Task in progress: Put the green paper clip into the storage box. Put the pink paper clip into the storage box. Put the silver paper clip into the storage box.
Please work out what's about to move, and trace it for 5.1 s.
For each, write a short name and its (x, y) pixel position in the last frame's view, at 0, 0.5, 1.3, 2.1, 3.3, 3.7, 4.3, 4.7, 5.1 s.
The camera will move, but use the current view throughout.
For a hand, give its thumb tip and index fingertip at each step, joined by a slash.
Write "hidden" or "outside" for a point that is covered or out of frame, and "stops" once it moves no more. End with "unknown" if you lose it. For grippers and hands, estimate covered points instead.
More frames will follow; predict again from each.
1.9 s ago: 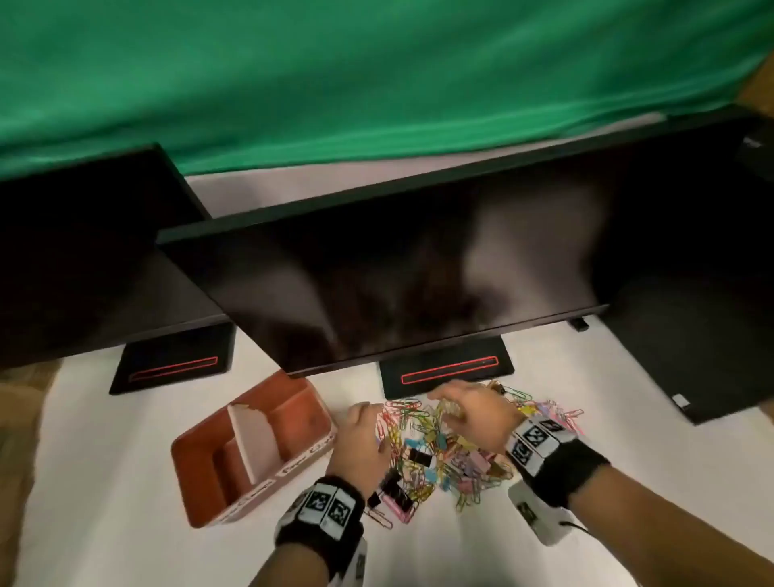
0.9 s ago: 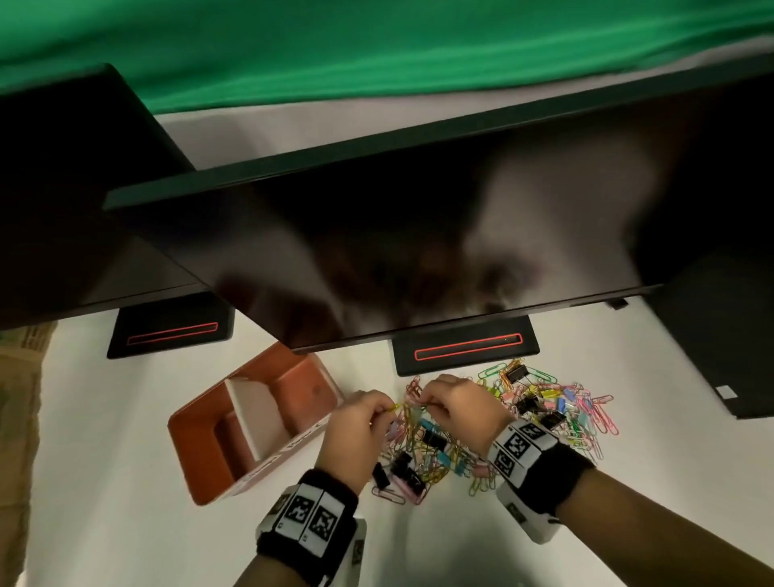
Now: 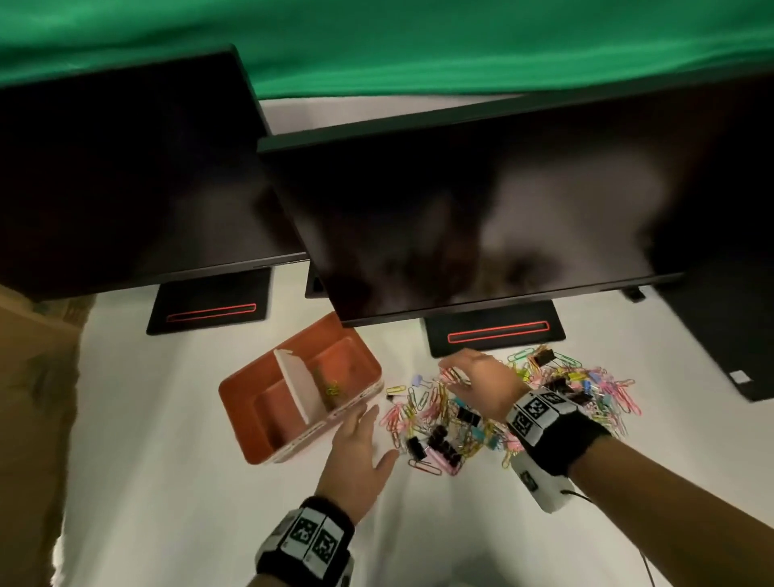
pink paper clip: hidden (397, 428) (395, 428) (336, 350) (347, 341) (347, 341) (347, 341) (347, 341) hidden
pale pink and silver paper clips: hidden hidden hidden hidden (398, 441) (387, 438) (390, 431) (391, 427) (326, 377)
pink paper clip: hidden hidden hidden hidden hidden hidden (419, 411) (424, 405) (345, 355)
left hand: (397, 445)/(378, 401) (395, 433)/(399, 415) (387, 425)/(392, 419) (338, 383)/(337, 354) (391, 449)/(392, 442) (388, 443)/(390, 437) (391, 430)/(396, 426) (385, 431)/(391, 428) (335, 378)/(338, 377)
right hand: (447, 380)/(436, 361) (447, 394)/(433, 381) (444, 393)/(435, 391) (351, 363)/(344, 340) (500, 533)/(486, 526) (434, 400)/(423, 402) (427, 411)/(421, 407) (428, 406)/(422, 400) (359, 357)/(353, 348)

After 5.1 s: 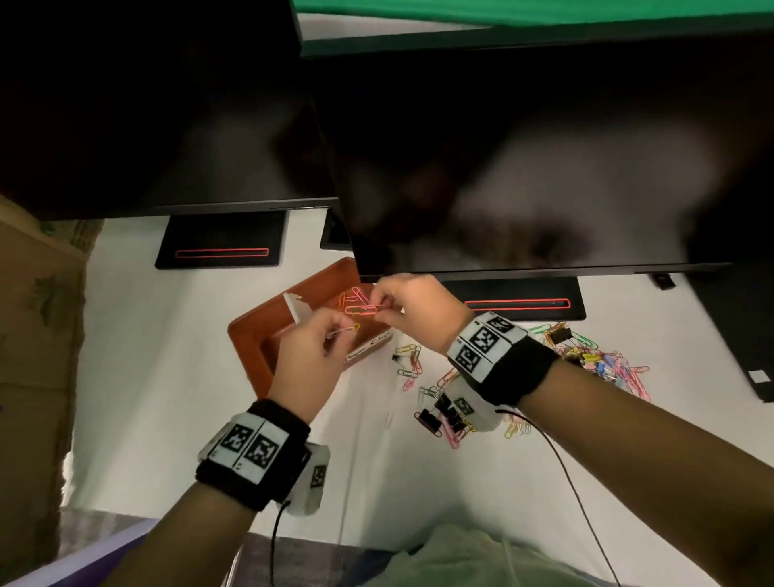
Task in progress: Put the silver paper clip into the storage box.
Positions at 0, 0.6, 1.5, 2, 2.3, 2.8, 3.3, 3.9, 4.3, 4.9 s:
yellow-green paper clips: hidden hidden (427, 367) (423, 353) (416, 360) (414, 366) (422, 371) (403, 346) (415, 365) (350, 307)
silver paper clip: hidden hidden (408, 387) (398, 387) (405, 386) (407, 382) (407, 391) hidden hidden (337, 326)
left hand: (350, 331)/(354, 331) (398, 415)/(388, 391) (408, 389)/(404, 388) (397, 393)/(396, 387) (393, 395)/(396, 395) (391, 393)/(396, 392) (399, 384)/(402, 387) (394, 390)/(399, 391) (392, 376)/(395, 377) (348, 331)/(344, 310)
right hand: (377, 313)/(371, 303) (421, 372)/(401, 337) (439, 362)/(434, 365) (431, 341)/(423, 339) (429, 346)/(422, 351) (425, 359)/(418, 359) (431, 360)/(426, 364) (415, 339)/(408, 343) (430, 358)/(421, 361) (353, 319)/(350, 303)

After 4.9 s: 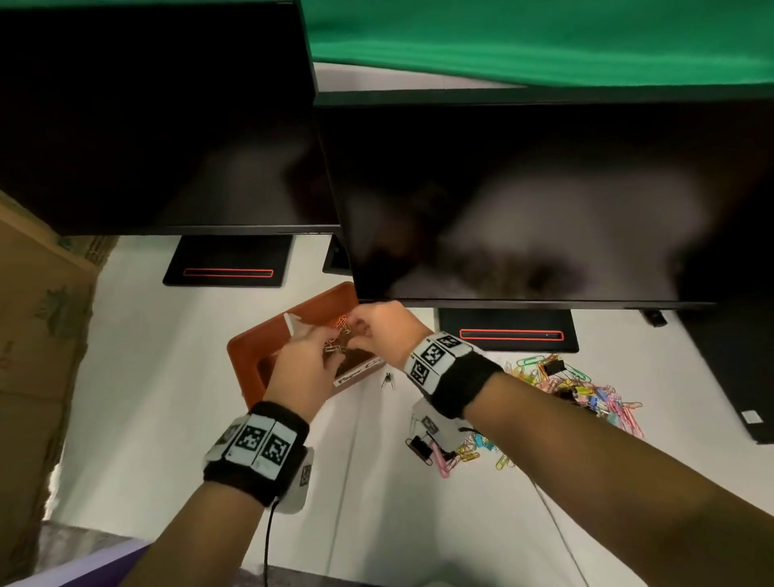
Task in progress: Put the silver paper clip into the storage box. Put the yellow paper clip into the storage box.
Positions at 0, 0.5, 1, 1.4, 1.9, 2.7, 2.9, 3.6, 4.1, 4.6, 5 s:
black binder clip: (420, 448) (420, 448) (420, 448) (420, 448) (429, 444) (463, 410) stops
black binder clip: hidden hidden (445, 419) (445, 419) (445, 419) (445, 419) (445, 419) (445, 419) (442, 422) (441, 424) (427, 397)
left hand: (343, 353)/(341, 332) (418, 422)/(434, 403) (419, 417)/(421, 410) (413, 411)/(417, 406) (415, 454)/(418, 442) (404, 421)/(410, 399) (411, 410)/(417, 401) (404, 415)/(407, 415) (332, 343)/(338, 336) (448, 428)/(458, 398) (427, 400)/(430, 379)
right hand: (349, 341)/(347, 325) (450, 398)/(435, 390) (454, 399)/(440, 397) (451, 394)/(444, 397) (455, 371)/(449, 368) (451, 404)/(440, 400) (453, 404)/(443, 407) (455, 395)/(445, 399) (356, 333)/(354, 311) (482, 373)/(467, 362) (464, 378)/(454, 375)

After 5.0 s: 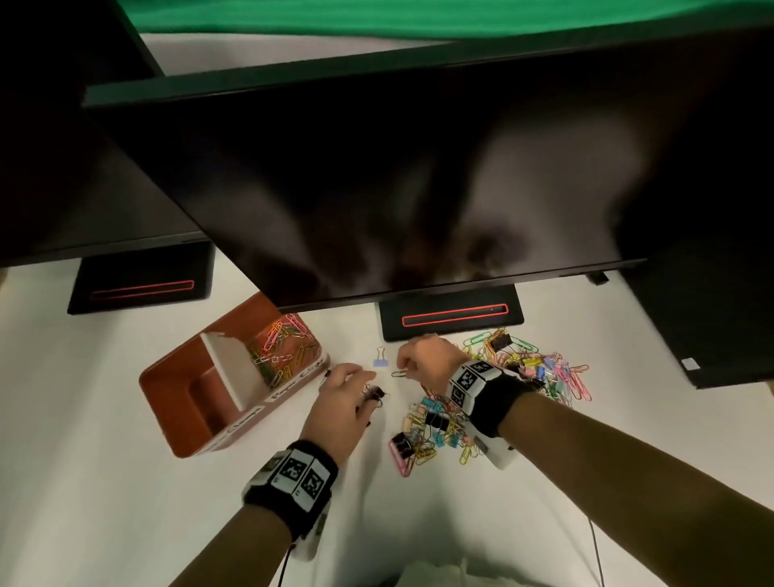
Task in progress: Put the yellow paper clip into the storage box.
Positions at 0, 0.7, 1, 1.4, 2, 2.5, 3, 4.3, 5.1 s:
black binder clip: (403, 445) (386, 435) (396, 422) stops
yellow paper clip: hidden hidden hidden (405, 449) (390, 435) (301, 377) hidden hidden hidden
left hand: (372, 400)/(374, 377) (386, 447)/(386, 423) (365, 440)/(370, 431) (400, 453)/(409, 430) (381, 431)/(383, 434) (292, 396)/(292, 396) (347, 416)/(356, 390) (419, 395)/(423, 370) (431, 375)/(439, 370)
right hand: (409, 369)/(400, 367) (428, 393)/(421, 393) (424, 382)/(409, 389) (420, 377)/(407, 371) (410, 386)/(404, 391) (331, 358)/(319, 348) (391, 379)/(383, 366) (452, 378)/(437, 354) (466, 359)/(459, 352)

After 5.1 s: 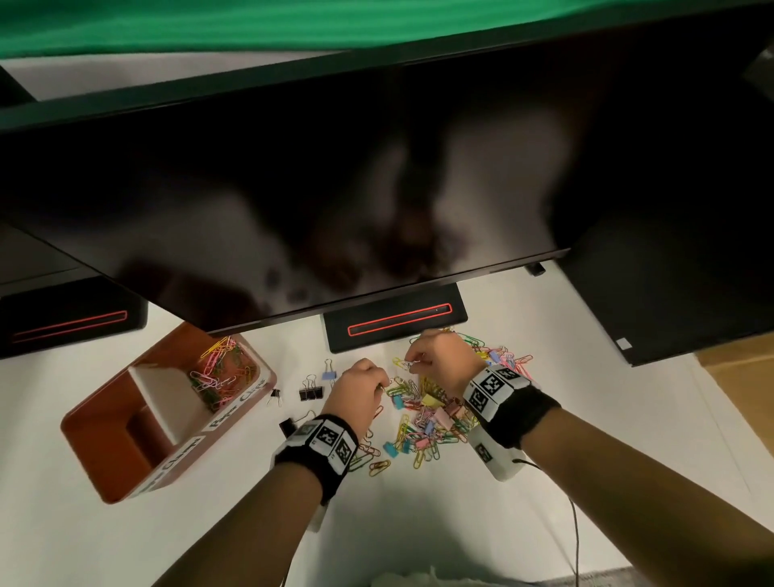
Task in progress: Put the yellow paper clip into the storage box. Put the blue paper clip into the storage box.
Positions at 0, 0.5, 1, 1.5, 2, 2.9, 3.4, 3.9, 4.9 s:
yellow and white paper clips: (404, 363) (370, 361) (208, 361) hidden hidden hidden hidden hidden hidden
small blue binder clip: hidden hidden hidden (342, 407) (343, 394) (365, 375) (377, 365) stops
left hand: (379, 382)/(387, 376) (332, 378)/(338, 368) (200, 382)/(203, 355) (321, 418)/(329, 394) (321, 416)/(317, 415) (322, 416)/(325, 418) (324, 390)/(328, 393) (332, 382)/(336, 384) (315, 397)/(323, 395)
right hand: (410, 363)/(405, 357) (380, 363)/(372, 357) (212, 375)/(205, 357) (356, 406)/(346, 394) (345, 395)/(347, 390) (351, 407)/(353, 405) (374, 414)/(365, 405) (379, 380)/(376, 378) (386, 381)/(387, 380)

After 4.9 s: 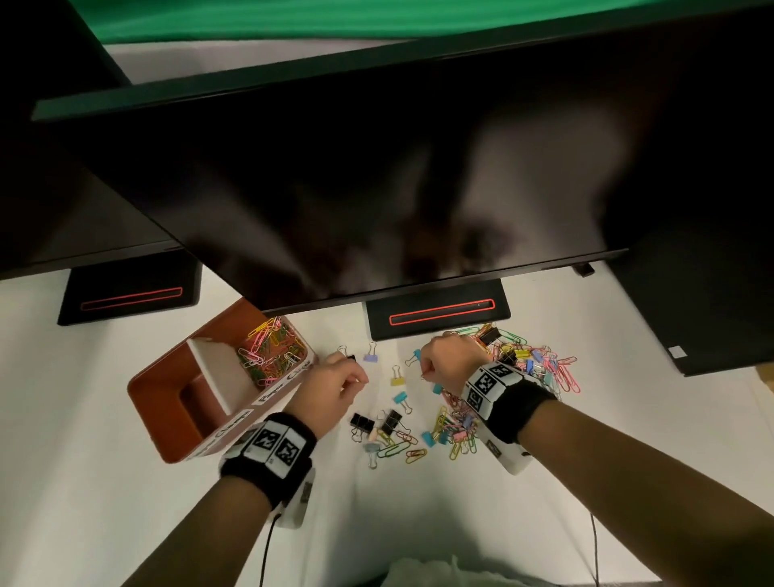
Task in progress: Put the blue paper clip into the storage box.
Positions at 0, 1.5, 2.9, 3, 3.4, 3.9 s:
green paper clip: (394, 449) (386, 441) (329, 433) (287, 393) hidden hidden
left hand: (358, 381)/(365, 379) (371, 453)/(371, 451) (318, 441)/(321, 440) (277, 412)/(276, 408) (247, 389)/(244, 363) (405, 436)/(410, 414)
right hand: (426, 371)/(426, 370) (412, 427)/(406, 431) (399, 405)/(394, 404) (362, 381)/(359, 379) (263, 352)/(257, 332) (445, 367)/(439, 356)

